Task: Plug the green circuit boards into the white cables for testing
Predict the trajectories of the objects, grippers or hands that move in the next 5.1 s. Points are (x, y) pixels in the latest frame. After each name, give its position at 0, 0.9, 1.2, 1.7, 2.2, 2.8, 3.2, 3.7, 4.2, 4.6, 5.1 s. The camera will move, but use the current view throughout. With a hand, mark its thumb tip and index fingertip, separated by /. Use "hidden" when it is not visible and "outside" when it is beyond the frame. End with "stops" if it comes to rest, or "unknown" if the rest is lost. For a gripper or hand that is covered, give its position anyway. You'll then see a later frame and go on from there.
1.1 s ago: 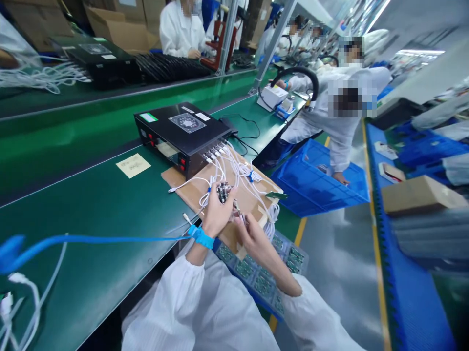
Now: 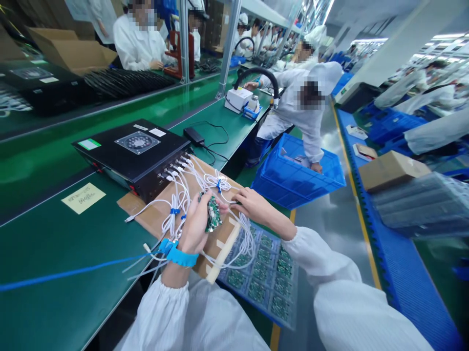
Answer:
stack of green circuit boards: (213, 214) (221, 197) (221, 197) (221, 197) (219, 197) (220, 197) (217, 197) (217, 197) (218, 201) (217, 204) (221, 219)
green circuit board: hidden hidden hidden hidden hidden hidden hidden hidden (233, 195) (226, 188) (227, 203)
white test cable: (233, 204) (236, 205) (235, 205) (237, 205) (236, 206) (236, 206) (234, 206) (235, 207) (236, 210) (235, 207) (239, 212)
left hand: (214, 189)/(213, 194) (235, 188)/(231, 192) (238, 184)/(231, 191) (237, 183)/(231, 194) (234, 182)/(228, 193) (239, 182)/(233, 194) (230, 186)/(227, 191) (229, 183)/(225, 188) (226, 180)/(224, 189) (217, 177)/(217, 184) (229, 187)/(226, 197)
right hand: (232, 205)/(232, 203) (229, 193)/(231, 203) (230, 193)/(228, 201) (230, 194)/(231, 203) (228, 194)/(234, 200) (231, 191)/(234, 202) (226, 193)/(231, 202) (226, 192)/(231, 203) (240, 194)/(234, 201) (247, 189)/(240, 200) (242, 207)/(235, 205)

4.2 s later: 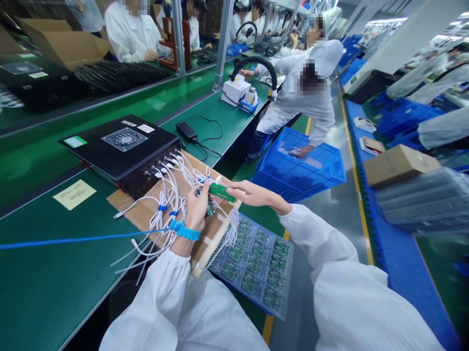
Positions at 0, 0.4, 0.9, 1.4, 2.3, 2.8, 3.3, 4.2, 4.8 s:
stack of green circuit boards: (204, 199) (203, 202) (204, 217) (200, 218) (193, 229) (209, 220) (191, 226) (173, 201) (146, 196)
green circuit board: (221, 192) (214, 185) (214, 200) (213, 208) (205, 214) (213, 212) (201, 203) (195, 193) (168, 184)
white test cable: (221, 208) (219, 205) (223, 210) (217, 203) (206, 190) (206, 189) (211, 184) (216, 198) (205, 190)
left hand: (212, 178)/(211, 187) (203, 174)/(204, 182) (213, 185)/(210, 194) (218, 193)/(211, 199) (208, 196)/(208, 206) (213, 191)/(216, 207) (204, 191)/(213, 199) (194, 192)/(191, 189) (166, 181)/(165, 188)
right hand: (224, 192)/(220, 199) (230, 187)/(226, 198) (224, 206)/(220, 203) (215, 221)/(222, 221) (200, 191)/(202, 203) (204, 187)/(198, 191) (212, 187)/(208, 179) (205, 190)/(206, 196) (204, 190)/(195, 189)

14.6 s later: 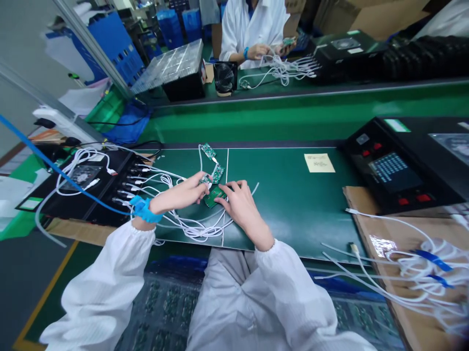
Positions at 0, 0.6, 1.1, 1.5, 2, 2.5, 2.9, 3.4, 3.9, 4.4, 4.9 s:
stack of green circuit boards: (213, 194) (217, 194) (195, 187) (195, 182) (204, 188) (223, 189) (211, 175) (201, 173) stops
green circuit board: (217, 174) (217, 174) (217, 172) (229, 169) stops
white test cable: (227, 201) (227, 201) (227, 201) (227, 201) (227, 201) (227, 201) (224, 197) (223, 194) (212, 193) stops
left hand: (209, 184)/(213, 181) (224, 200)/(225, 186) (205, 182)/(200, 186) (202, 175)/(200, 178) (211, 184)/(211, 173) (228, 199)/(230, 189) (224, 172)/(217, 169) (206, 165)/(201, 157) stops
right hand: (217, 200)/(218, 187) (227, 184)/(224, 180) (218, 174)/(224, 169) (226, 172)/(232, 165) (233, 197)/(236, 193) (246, 200)/(238, 200) (224, 196)/(228, 195) (225, 198)/(225, 195) (212, 195)/(212, 195) (211, 194)/(212, 195) (215, 196)/(215, 200)

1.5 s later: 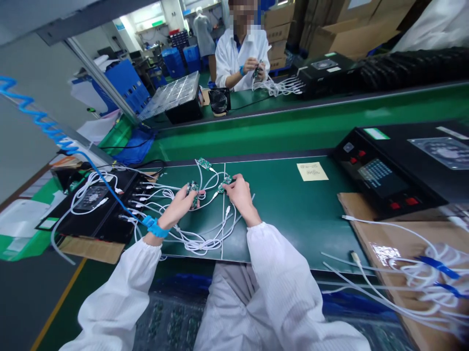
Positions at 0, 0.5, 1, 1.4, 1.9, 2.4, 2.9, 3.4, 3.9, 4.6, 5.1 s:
stack of green circuit boards: (193, 196) (202, 202) (221, 202) (208, 189) (199, 188) (198, 187) (200, 187) (198, 186) stops
white test cable: (227, 214) (227, 214) (227, 214) (222, 210) (221, 207) (210, 206) stops
left hand: (200, 190)/(198, 193) (208, 198)/(209, 187) (225, 211)/(227, 201) (219, 186)/(214, 184) (202, 180)/(198, 173) (202, 180)/(199, 171) (202, 179)/(201, 170) (204, 179)/(198, 171) (202, 179)/(198, 172) (201, 178)/(194, 174) (203, 179)/(194, 174)
right hand: (223, 185)/(229, 178) (231, 209)/(234, 205) (243, 212)/(236, 212) (222, 208)/(226, 207) (223, 211)/(223, 207) (209, 208)/(210, 208) (208, 207)/(209, 208) (211, 209)/(212, 213) (211, 215)/(206, 222) (213, 209)/(211, 211) (211, 211)/(208, 211)

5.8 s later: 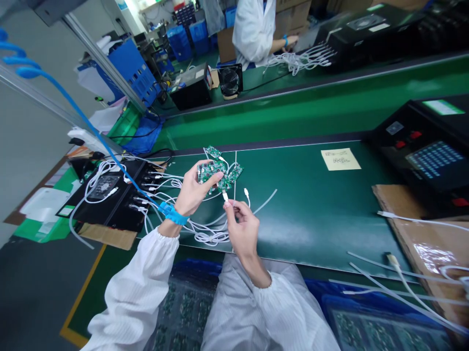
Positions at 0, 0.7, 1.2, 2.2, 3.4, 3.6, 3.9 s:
stack of green circuit boards: (213, 175) (216, 173) (216, 177) (218, 189) (217, 185) stops
white test cable: (226, 200) (230, 197) (229, 199) (219, 205) (207, 204) stops
left hand: (225, 172)/(216, 164) (229, 173)/(218, 171) (231, 176)/(219, 176) (225, 186)/(224, 179) (221, 183)/(221, 180) stops
right hand: (227, 204)/(223, 204) (229, 199)/(226, 197) (230, 198)/(225, 198) (225, 185)/(225, 187) (228, 182)/(230, 174) (227, 184)/(224, 173) (227, 184)/(222, 176)

